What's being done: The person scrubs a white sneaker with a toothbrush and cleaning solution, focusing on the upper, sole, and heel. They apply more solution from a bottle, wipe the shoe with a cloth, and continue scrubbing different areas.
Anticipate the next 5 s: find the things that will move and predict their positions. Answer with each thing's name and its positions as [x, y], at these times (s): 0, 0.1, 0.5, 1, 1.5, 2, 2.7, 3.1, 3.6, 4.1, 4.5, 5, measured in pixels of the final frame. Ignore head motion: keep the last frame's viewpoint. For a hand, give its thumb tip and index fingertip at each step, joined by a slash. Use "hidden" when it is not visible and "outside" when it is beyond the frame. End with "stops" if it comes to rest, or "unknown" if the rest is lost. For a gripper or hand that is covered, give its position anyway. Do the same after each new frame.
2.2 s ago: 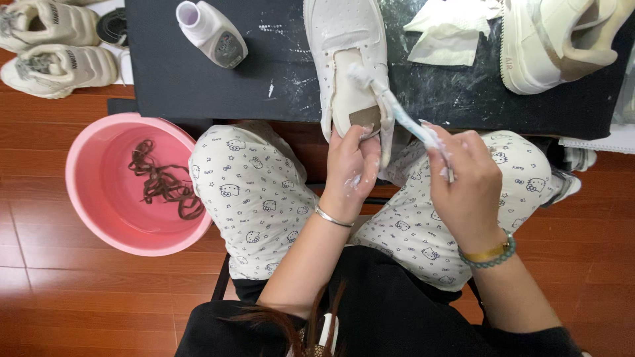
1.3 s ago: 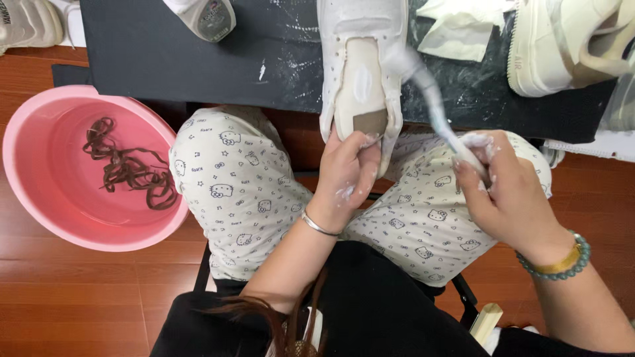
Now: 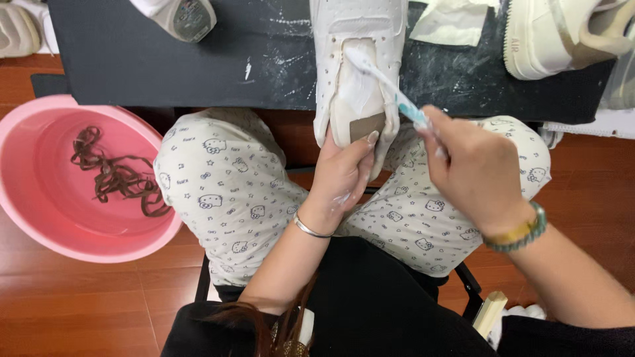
white sneaker with brown tongue label: [357, 61] [357, 61] [359, 55] [351, 59] [352, 51] [351, 48] [354, 54] [369, 53] [380, 53] [363, 51] [364, 42] [367, 42]
white and teal toothbrush: [399, 97] [397, 88] [412, 83] [409, 75] [401, 90] [407, 97] [404, 107] [398, 127] [397, 116] [407, 128] [413, 139] [413, 114]
left hand: [373, 137]/[363, 97] [372, 137]/[365, 99] [367, 130]/[363, 89] [340, 121]/[338, 81] [359, 112]/[354, 73] [362, 108]/[354, 71] [362, 115]/[354, 70] [367, 137]/[371, 73] [349, 138]/[374, 71] [267, 95]/[352, 56] [269, 85]/[350, 44] [265, 82]/[352, 48]
right hand: [421, 130]/[418, 111] [416, 129]/[413, 111] [436, 116]/[438, 99] [433, 116]/[434, 98] [416, 136]/[420, 126] [418, 145]/[426, 123] [419, 150]/[416, 143] [427, 145]/[418, 134] [421, 150]/[414, 141] [424, 161]/[419, 146] [422, 171]/[421, 156] [426, 145]/[426, 138]

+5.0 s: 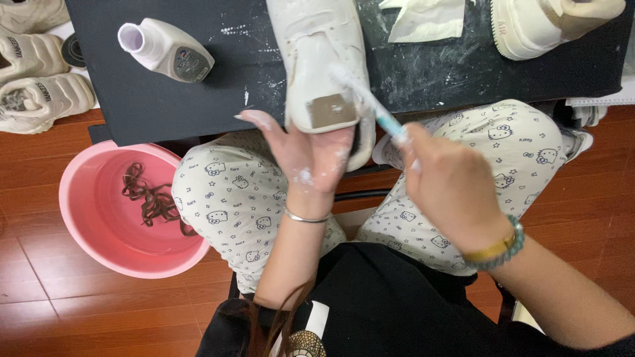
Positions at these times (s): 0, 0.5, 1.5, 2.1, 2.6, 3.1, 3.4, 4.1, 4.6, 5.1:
white sneaker with brown tongue label: [323, 60] [304, 64] [324, 48] [337, 46] [327, 13] [323, 70] [323, 70] [330, 29] [342, 17] [352, 12]
white and teal toothbrush: [384, 117] [408, 106] outside outside [433, 30] [381, 137] [359, 154] [428, 99] [556, 59] [547, 75]
left hand: [240, 114]/[316, 66] [191, 104]/[269, 68] [236, 82]/[296, 61] [278, 81]/[326, 60] [248, 12]/outside [200, 69]/[246, 37] [263, 105]/[278, 75] [344, 77]/[347, 71] [344, 75]/[342, 77] [338, 75]/[338, 79]
right hand: [402, 144]/[402, 138] [416, 142]/[407, 139] [359, 12]/[363, 16] [391, 24]/[394, 22] [439, 65]/[432, 66] [370, 167]/[369, 168] [373, 165]/[375, 161] [448, 102]/[452, 98] [577, 80]/[581, 90] [577, 92]/[576, 97]

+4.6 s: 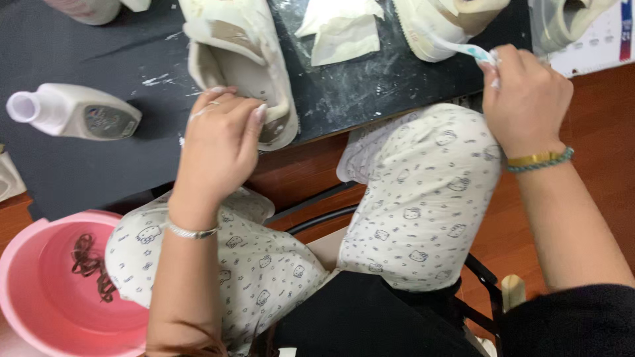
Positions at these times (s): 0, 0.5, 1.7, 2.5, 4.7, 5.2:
white sneaker with brown tongue label: [238, 55] [248, 48] [250, 46] [244, 47] [233, 37] [233, 37]
white sneaker with grey swoosh: [446, 22] [446, 22] [446, 22] [487, 43] hidden hidden
white and teal toothbrush: [466, 50] [471, 64] [492, 86] [569, 35] [497, 95] [477, 50]
right hand: [491, 65]/[498, 73] [499, 75]/[500, 79] [511, 102]/[513, 114] [538, 53]/[564, 28] [494, 106]/[490, 116] [465, 74]/[461, 79]

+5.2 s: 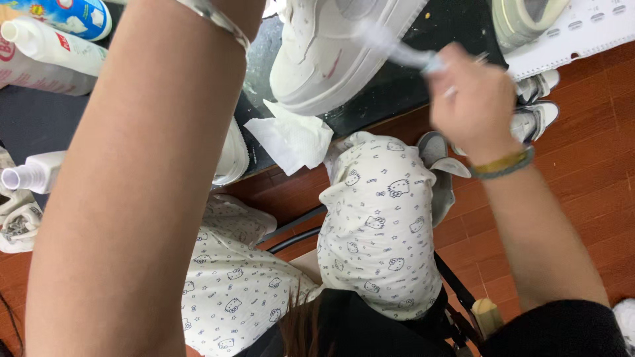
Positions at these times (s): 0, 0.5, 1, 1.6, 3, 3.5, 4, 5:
white sneaker with grey swoosh: hidden [342, 33] [340, 34] [296, 39] [231, 92] [231, 92] [231, 92] [319, 44]
white and teal toothbrush: [419, 59] [452, 31] [450, 45] [425, 37] [256, 167] stops
white paper wipe: [291, 139] [291, 139] [291, 139] [291, 139] [180, 160] [232, 201] [180, 230] [118, 241]
right hand: [424, 79]/[422, 84] [434, 67]/[439, 75] [452, 71]/[449, 81] [437, 48]/[466, 11] [227, 132]/[247, 123] [265, 149]/[277, 165] [250, 200]/[227, 186] [410, 3]/outside

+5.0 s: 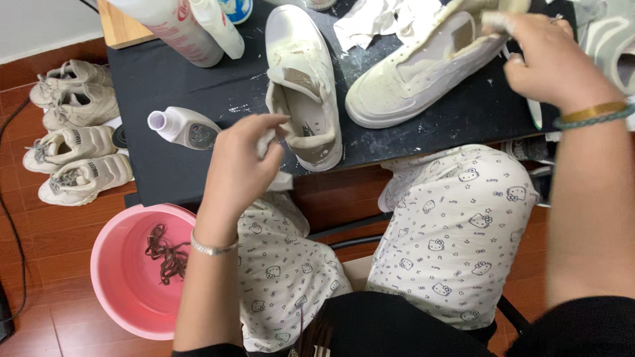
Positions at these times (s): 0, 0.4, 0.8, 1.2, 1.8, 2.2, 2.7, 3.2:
white sneaker with brown tongue label: [303, 87] [302, 83] [300, 82] [295, 86] [340, 66] [371, 64] [380, 70] [380, 70]
white sneaker with grey swoosh: [432, 64] [429, 63] [433, 53] [430, 57] [563, 50] [498, 50] [313, 109] [290, 89]
white paper wipe: [273, 164] [289, 180] [281, 184] hidden hidden hidden [232, 226] [271, 177]
left hand: [275, 143]/[285, 118] [330, 133]/[315, 145] [306, 148]/[312, 144] [298, 155]/[301, 148] [379, 105]/[381, 103] [381, 141]/[404, 109] [209, 183]/[236, 201] [213, 127]/[221, 111]
right hand: [510, 52]/[491, 17] [502, 42]/[474, 17] [504, 49]/[472, 16] [498, 48]/[512, 21] [578, 43]/[589, 36] [543, 47]/[561, 27] [339, 94]/[344, 76] [307, 145]/[301, 111]

